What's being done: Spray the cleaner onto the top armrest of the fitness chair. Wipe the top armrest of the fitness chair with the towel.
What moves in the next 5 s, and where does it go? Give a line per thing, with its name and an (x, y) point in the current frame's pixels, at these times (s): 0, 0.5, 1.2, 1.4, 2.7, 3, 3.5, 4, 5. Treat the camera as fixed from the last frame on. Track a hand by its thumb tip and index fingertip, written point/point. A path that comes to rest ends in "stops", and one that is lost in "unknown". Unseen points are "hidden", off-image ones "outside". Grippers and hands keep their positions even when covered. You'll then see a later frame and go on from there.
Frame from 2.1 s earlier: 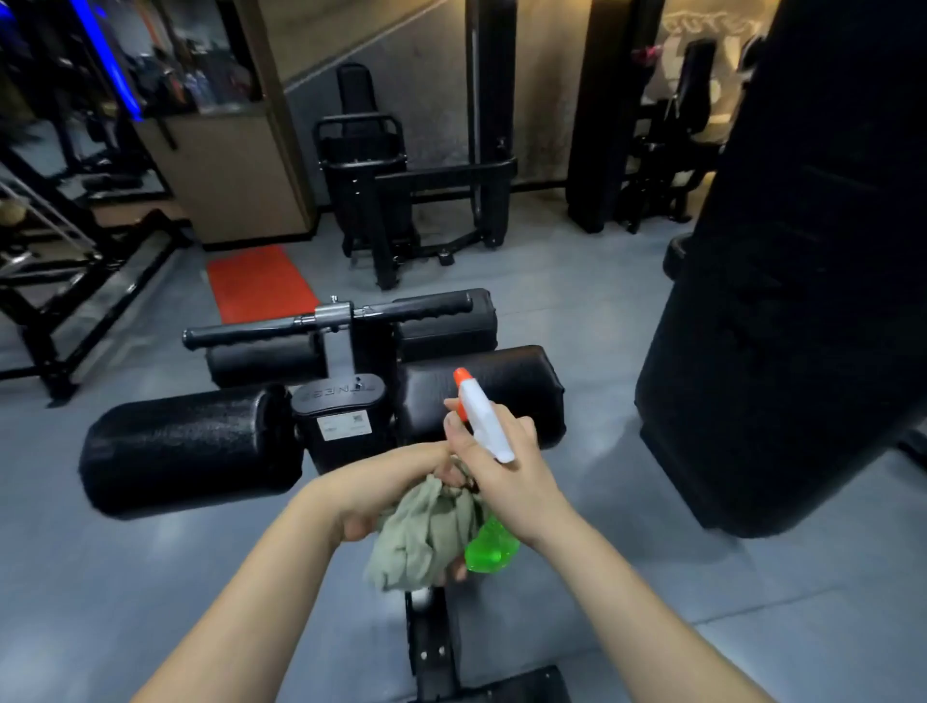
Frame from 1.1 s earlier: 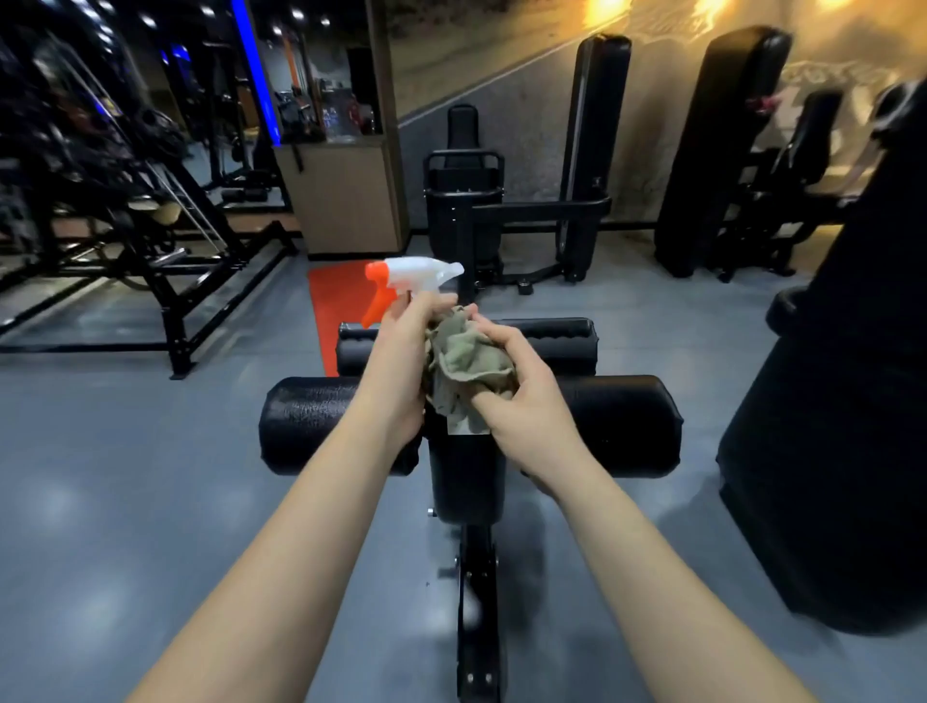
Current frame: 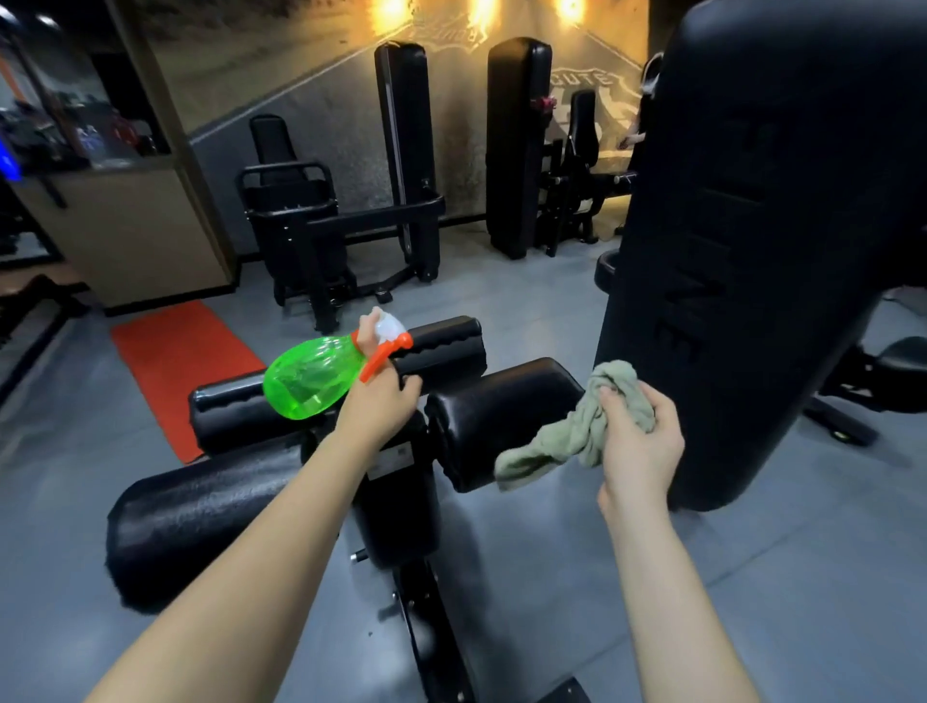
green spray bottle with white and orange trigger: (327, 370) (335, 383) stops
gray-green towel: (587, 423) (568, 386) (514, 404) (579, 381) (533, 399) (559, 400) (510, 425) (505, 441) (552, 424)
right hand: (606, 387)/(629, 379) (560, 400)/(584, 368) (502, 420)/(500, 389) (568, 389)/(573, 363) (515, 415)/(516, 380) (552, 404)/(552, 369) (512, 442)/(501, 402) (498, 465)/(489, 423) (530, 436)/(546, 403)

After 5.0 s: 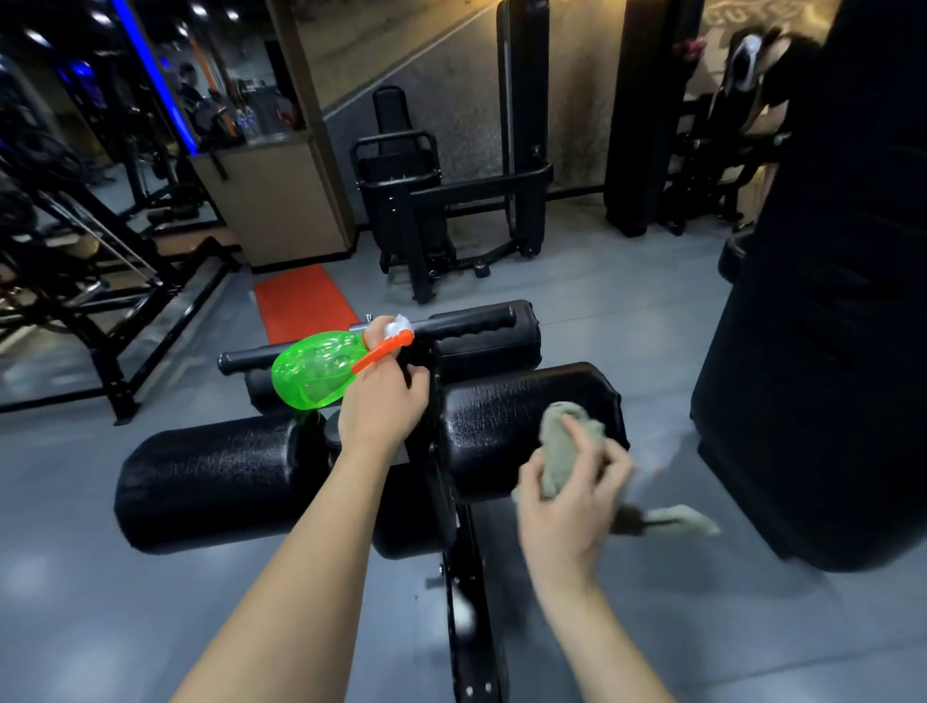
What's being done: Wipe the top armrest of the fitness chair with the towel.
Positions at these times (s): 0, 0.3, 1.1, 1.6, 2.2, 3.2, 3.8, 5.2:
gray-green towel: (568, 449) (541, 451) (530, 444) (575, 474) (639, 432) (576, 482) (587, 447) (492, 453)
right hand: (539, 458)/(563, 422) (546, 447)/(555, 405) (515, 465)/(523, 412) (551, 495)/(579, 449) (622, 431)/(646, 395) (557, 497)/(574, 461) (586, 447)/(593, 400) (472, 461)/(475, 414)

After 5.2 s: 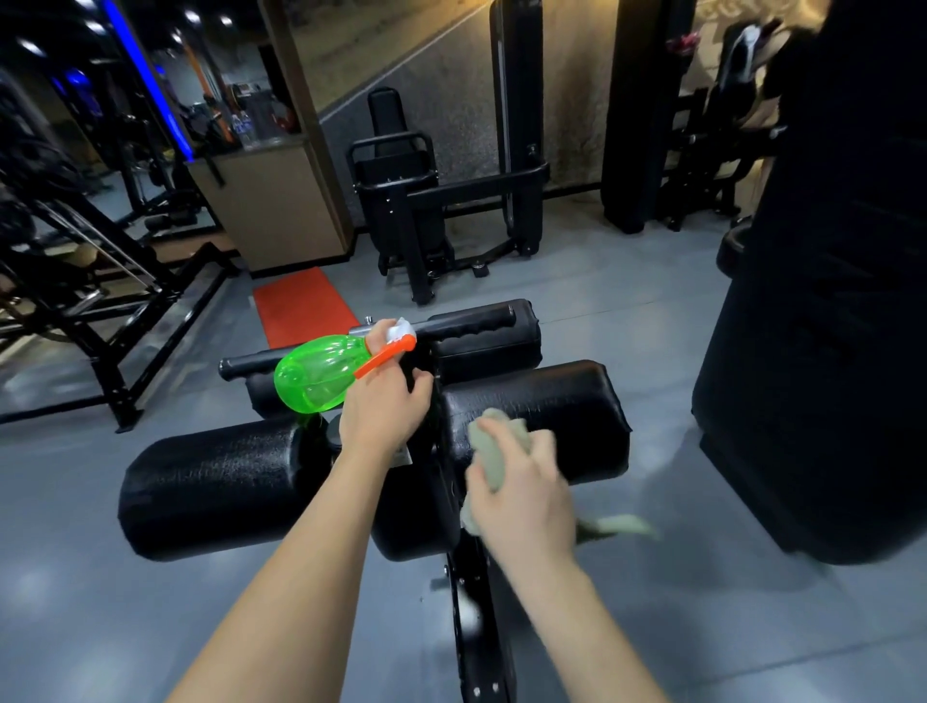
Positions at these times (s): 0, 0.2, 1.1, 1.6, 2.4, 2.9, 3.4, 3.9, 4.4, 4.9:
gray-green towel: (495, 452) (537, 472) (473, 438) (477, 414) (527, 452) (483, 459) (443, 457) (535, 418) (547, 390) (578, 394)
right hand: (475, 461)/(477, 413) (557, 432)/(565, 386) (461, 451)/(447, 412) (462, 423)/(469, 391) (545, 443)/(543, 406) (488, 507)/(478, 421) (432, 481)/(457, 416) (533, 432)/(544, 387) (542, 401)/(545, 372) (576, 398)/(575, 368)

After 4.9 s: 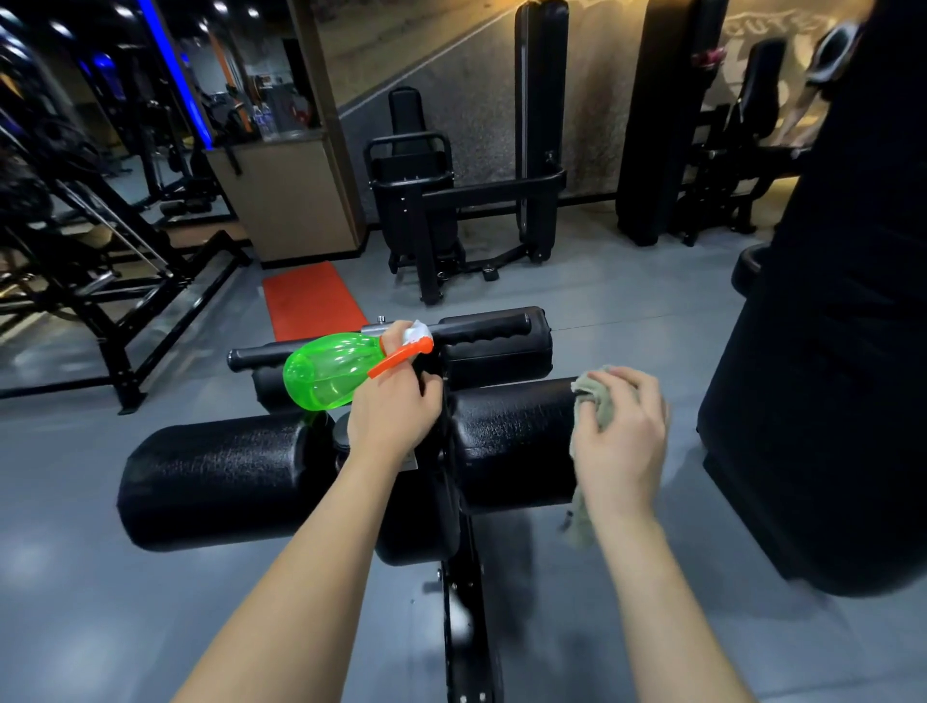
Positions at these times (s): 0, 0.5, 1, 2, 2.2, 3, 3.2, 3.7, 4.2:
gray-green towel: (591, 409) (574, 428) (527, 458) (560, 435) (521, 465) (616, 454) (554, 462) (605, 451) (619, 452)
left hand: (424, 374)/(413, 331) (422, 375)/(410, 328) (424, 376)/(410, 331) (420, 377)/(412, 331) (418, 376)/(406, 327) (424, 377)/(409, 329) (424, 377)/(410, 332) (461, 371)/(421, 331) (482, 384)/(430, 335)
right hand: (588, 413)/(589, 383) (574, 404)/(571, 381) (534, 472)/(518, 455) (551, 456)/(553, 411) (537, 475)/(525, 425) (633, 454)/(640, 419) (544, 478)/(553, 437) (611, 459)/(620, 421) (641, 444)/(650, 408)

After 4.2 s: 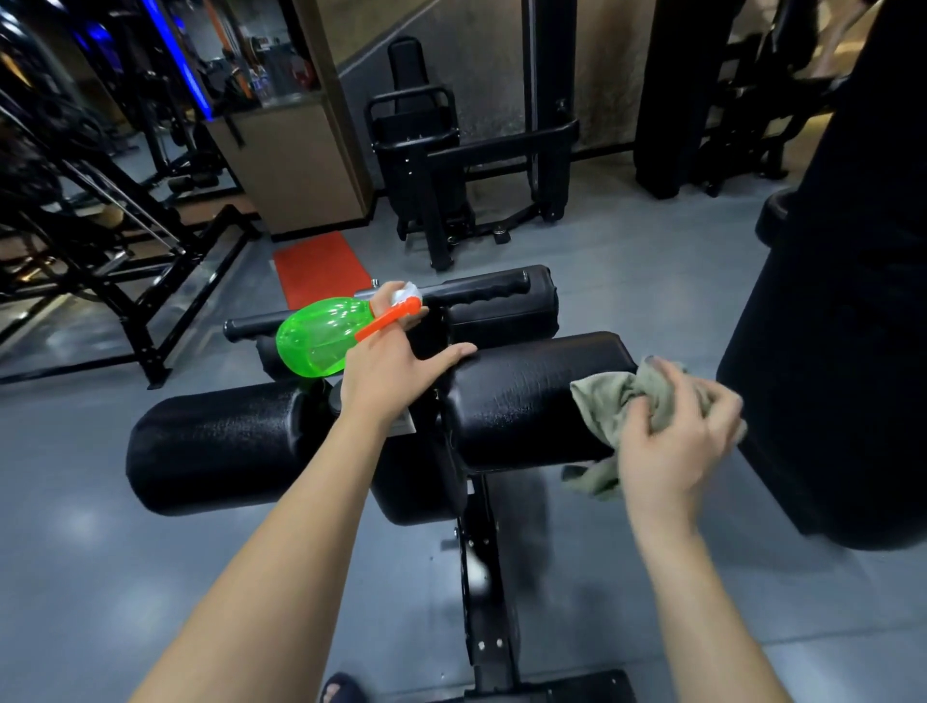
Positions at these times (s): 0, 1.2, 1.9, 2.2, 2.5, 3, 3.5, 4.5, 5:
gray-green towel: (620, 412) (591, 405) (580, 401) (478, 455) (584, 389) (571, 397) (584, 394) (549, 418) (605, 429)
left hand: (476, 346)/(423, 298) (482, 359)/(420, 286) (482, 356)/(420, 285) (482, 360)/(420, 286) (481, 357)/(417, 287) (480, 358)/(412, 287) (479, 357)/(421, 308) (481, 366)/(408, 290) (469, 344)/(407, 292)
right hand: (642, 403)/(653, 365) (604, 406)/(607, 357) (592, 408)/(595, 379) (493, 451)/(474, 435) (593, 393)/(592, 366) (576, 407)/(579, 378) (598, 403)/(600, 369) (550, 400)/(559, 354) (603, 434)/(609, 400)

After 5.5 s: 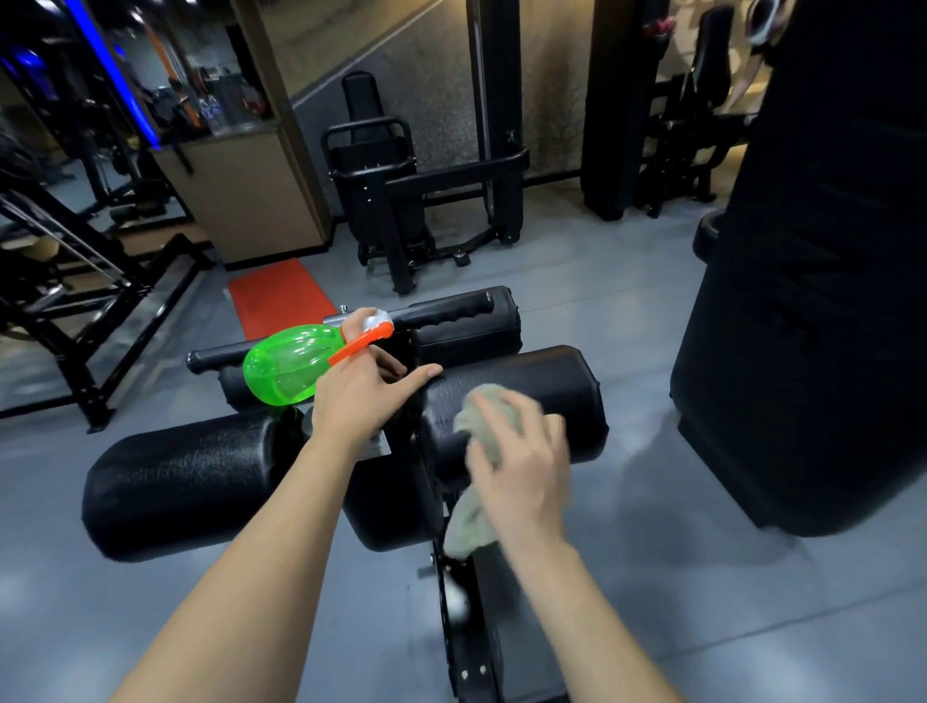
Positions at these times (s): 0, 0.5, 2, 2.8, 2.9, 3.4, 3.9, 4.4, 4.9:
gray-green towel: (481, 432) (433, 457) (493, 438) (573, 434) (596, 408) (575, 406) (515, 435) (476, 448) (518, 439)
left hand: (442, 364)/(397, 367) (445, 365)/(392, 370) (445, 368)/(396, 378) (457, 390)/(394, 310) (457, 390)/(390, 307) (455, 386)/(406, 343) (453, 381)/(404, 362) (456, 384)/(408, 367) (443, 361)/(389, 321)
right hand: (484, 441)/(479, 395) (433, 476)/(412, 435) (484, 461)/(485, 419) (583, 409)/(597, 381) (595, 403)/(611, 381) (579, 393)/(586, 371) (511, 428)/(516, 398) (473, 447)/(472, 421) (510, 444)/(513, 421)

